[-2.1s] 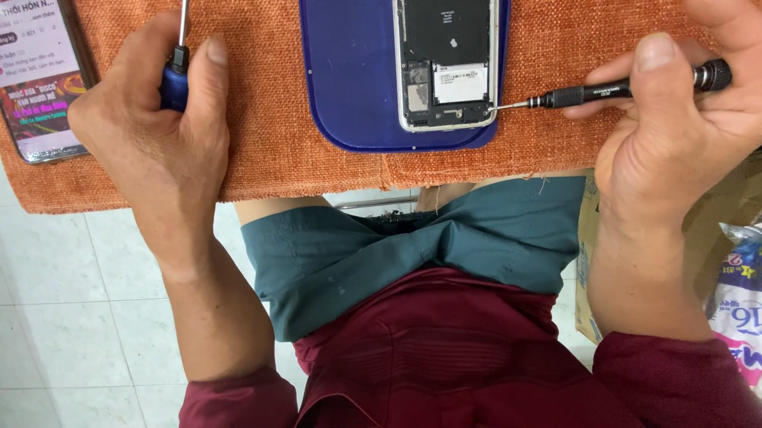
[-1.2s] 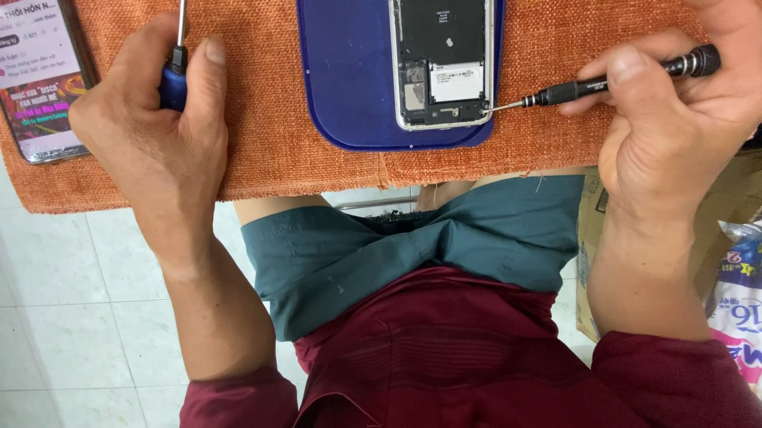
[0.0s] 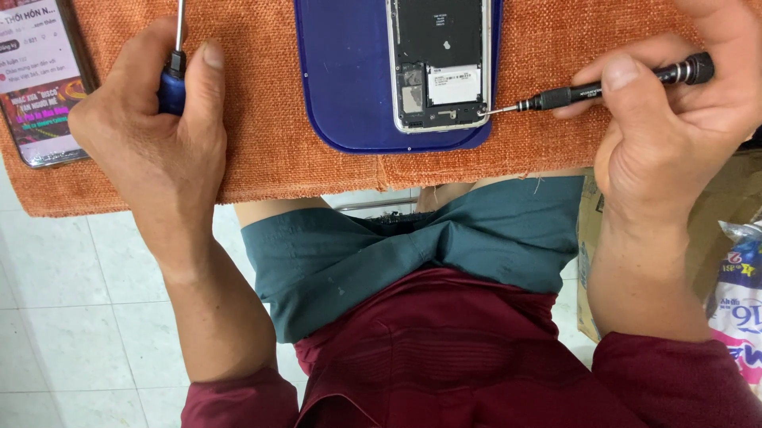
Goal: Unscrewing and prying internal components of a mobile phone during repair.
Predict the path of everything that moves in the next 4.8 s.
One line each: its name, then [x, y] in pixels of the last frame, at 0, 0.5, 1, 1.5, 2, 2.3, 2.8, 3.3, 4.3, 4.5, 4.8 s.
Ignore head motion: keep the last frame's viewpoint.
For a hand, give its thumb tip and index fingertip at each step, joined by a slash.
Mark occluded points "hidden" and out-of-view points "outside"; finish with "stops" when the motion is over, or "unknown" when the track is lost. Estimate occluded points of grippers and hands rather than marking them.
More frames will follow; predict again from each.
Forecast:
black precision screwdriver: [594, 90] [593, 85] [594, 94] [597, 97] [603, 96] [601, 96] [599, 98] [601, 96] [607, 94] [612, 90] [630, 66]
blue-handled flat screwdriver: [176, 67] [350, 196] [427, 163] [430, 159] [431, 157] [427, 158] [426, 161] [422, 160] [418, 157] [416, 157] [376, 156]
left hand: [207, 37]/[197, 53] [368, 175]/[344, 140] [440, 167]/[436, 148] [441, 153]/[436, 144] [442, 151]/[436, 139] [442, 155]/[432, 141] [442, 160]/[430, 146] [441, 157]/[426, 147] [437, 151]/[424, 136] [434, 153]/[422, 134] [399, 155]/[383, 136]
right hand: [618, 58]/outside [619, 51]/outside [617, 54]/outside [618, 57]/outside [628, 61]/outside [629, 60]/outside [624, 60]/outside [629, 61]/[672, 4] [640, 58]/outside [648, 56]/outside [677, 44]/outside

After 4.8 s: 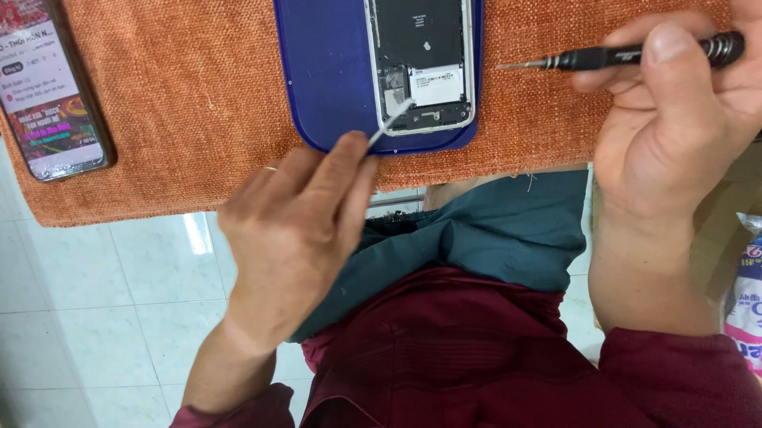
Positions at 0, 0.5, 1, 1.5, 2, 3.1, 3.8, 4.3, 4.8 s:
black precision screwdriver: [619, 56] [599, 41] [495, 84] [514, 77] [508, 86] [503, 90] [498, 91] stops
blue-handled flat screwdriver: [355, 160] [282, 176] [253, 160] [310, 156] [320, 157] stops
left hand: [378, 159]/[360, 140] [299, 164]/[286, 152] [266, 152]/[255, 147] [325, 149]/[311, 141] [336, 145]/[324, 141] [323, 144]/[321, 145] [323, 144]/[323, 145] [323, 144]/[323, 147] [310, 144]/[323, 147]
right hand: [666, 32]/outside [647, 11]/outside [527, 51]/outside [545, 46]/[521, 59] [541, 51]/outside [527, 53]/outside [518, 57]/outside stops

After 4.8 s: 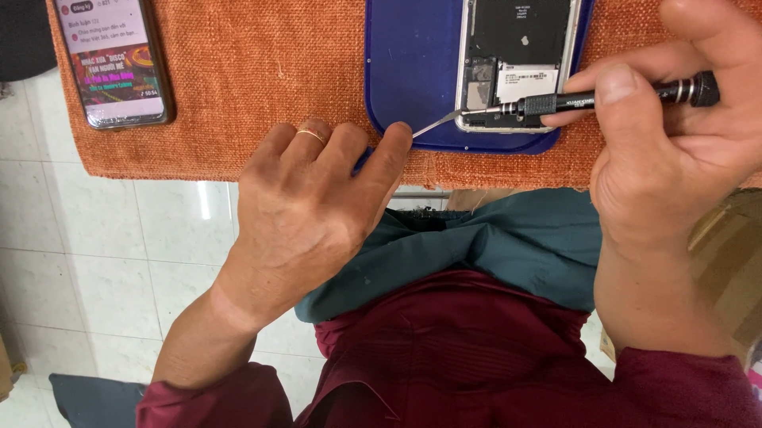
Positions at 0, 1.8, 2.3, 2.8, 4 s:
black precision screwdriver: [587, 101] hidden hidden hidden [518, 76]
blue-handled flat screwdriver: [391, 146] [250, 64] [238, 76] [229, 80] [230, 85]
left hand: [382, 128]/[394, 133] [274, 41]/[282, 30] [255, 48]/[260, 33] [254, 37]/[211, 118] [248, 38]/[200, 123]

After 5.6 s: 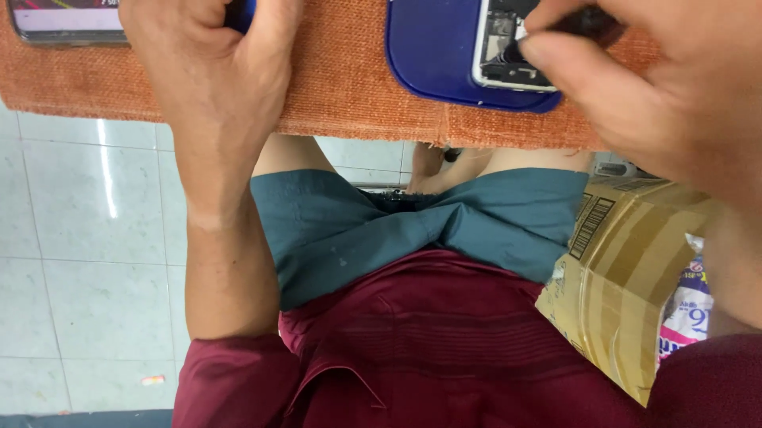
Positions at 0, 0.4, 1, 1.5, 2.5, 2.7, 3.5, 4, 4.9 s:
blue-handled flat screwdriver: [242, 12] outside outside outside outside outside outside outside outside
left hand: outside/[203, 38] outside/[210, 41] outside/[264, 21] outside/[249, 30] outside outside outside outside outside

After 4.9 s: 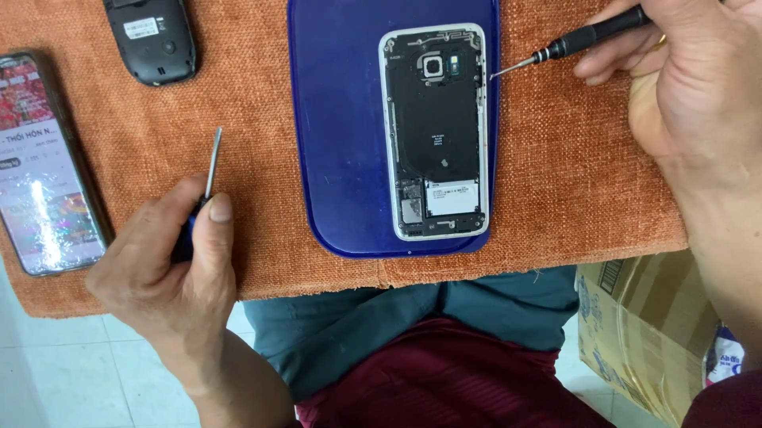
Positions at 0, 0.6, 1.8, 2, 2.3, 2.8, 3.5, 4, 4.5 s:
black precision screwdriver: [601, 31] [531, 23] [503, 63] [504, 65] [505, 66] [508, 71] [507, 85] [505, 97] [509, 87]
blue-handled flat screwdriver: [201, 209] [194, 211] [289, 210] [315, 189] [325, 187] [324, 184] [337, 184] stops
left hand: [217, 190]/[206, 183] [214, 194]/[207, 184] [313, 191]/[291, 171] [333, 181]/[319, 161] [342, 181]/[330, 160] [340, 179]/[328, 158] [352, 182]/[339, 164] [350, 180]/[339, 176] [345, 182]/[337, 178]
right hand: outside/[627, 1] outside [507, 3]/[486, 53] [501, 8]/[479, 63] [501, 9]/[485, 61] [507, 27]/[488, 59] [498, 44]/[492, 66] [498, 65]/[491, 72] [505, 41]/[489, 68]

